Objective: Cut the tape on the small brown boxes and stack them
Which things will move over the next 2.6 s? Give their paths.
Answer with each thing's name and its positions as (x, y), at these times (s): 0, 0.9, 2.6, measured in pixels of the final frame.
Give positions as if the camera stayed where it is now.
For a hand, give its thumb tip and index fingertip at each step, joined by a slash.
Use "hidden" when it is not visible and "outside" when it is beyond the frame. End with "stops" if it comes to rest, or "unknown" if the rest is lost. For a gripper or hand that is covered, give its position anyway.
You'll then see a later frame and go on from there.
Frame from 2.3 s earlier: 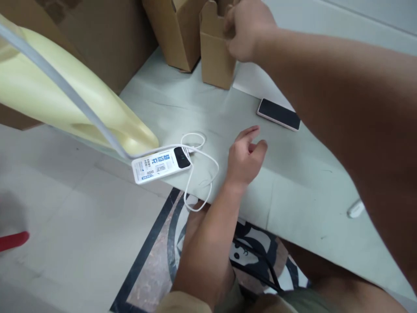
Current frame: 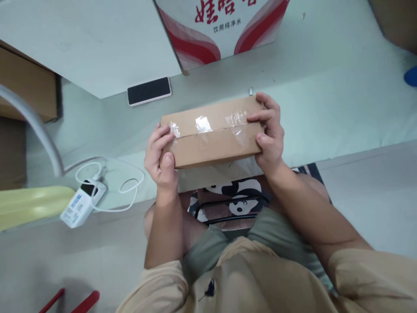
small brown box with three tape strips: (212, 132) (212, 99) (192, 130)
left hand: (170, 155)/(173, 135) (185, 142)/(197, 145) (178, 158)/(184, 133)
right hand: (258, 137)/(244, 115) (238, 158)/(221, 129) unknown

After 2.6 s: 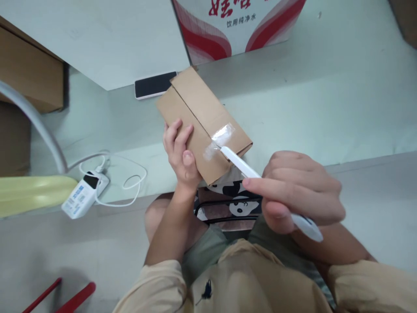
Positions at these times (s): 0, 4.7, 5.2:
small brown box with three tape strips: (203, 123) (219, 107) (212, 141)
left hand: (186, 153)/(192, 128) (176, 136)/(174, 134) (170, 136)/(172, 140)

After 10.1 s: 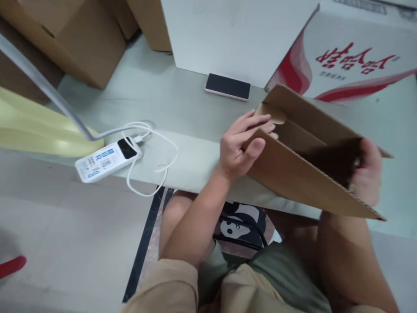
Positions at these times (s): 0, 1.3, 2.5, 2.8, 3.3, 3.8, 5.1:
small brown box with one tape strip: (308, 156) (250, 108) (244, 148) (245, 148) (257, 150) (255, 148) (248, 148)
white utility knife: (319, 155) (319, 155) (327, 151) (324, 153) hidden hidden hidden
left hand: (256, 142)/(274, 129) (241, 116)/(249, 131) (282, 152)/(282, 131) (283, 152)/(282, 131) (284, 155)/(287, 134) (291, 155)/(286, 134) (289, 154)/(282, 141)

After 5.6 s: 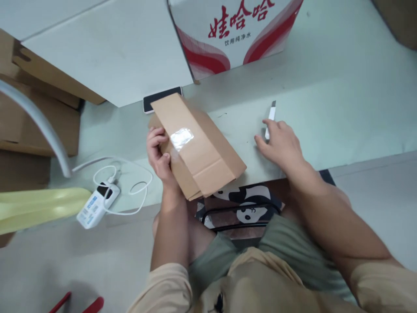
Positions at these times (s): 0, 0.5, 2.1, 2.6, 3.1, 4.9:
small brown box with one tape strip: (197, 146) (207, 126) hidden (208, 100) (233, 125) outside
white utility knife: (270, 120) (261, 121) stops
left hand: (168, 154)/(165, 142) (167, 138)/(171, 138) unknown
right hand: (256, 136)/(261, 121) (253, 142)/(242, 145) unknown

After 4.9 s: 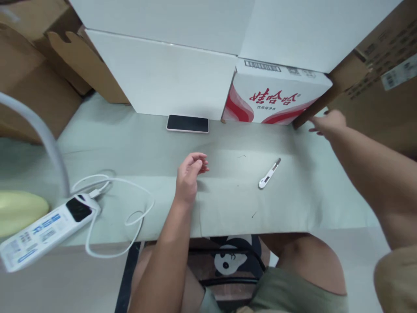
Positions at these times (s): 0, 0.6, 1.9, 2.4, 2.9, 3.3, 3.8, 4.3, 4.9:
narrow small brown box: (91, 66) (91, 66) (233, 176) (245, 180) (239, 176) (243, 182) (223, 167) (230, 138) (251, 160)
left hand: (201, 160)/(206, 158) (143, 171)/(157, 170) (129, 177)/(128, 159) (199, 177)/(220, 178) unknown
right hand: (306, 121)/(316, 120) (160, 131)/(156, 113) (279, 188)/(268, 184) (301, 186)/(295, 169) (305, 184)/(312, 172) (320, 192)/(287, 187) (309, 186)/(299, 170) (294, 206)/(283, 168) (308, 200)/(300, 187)

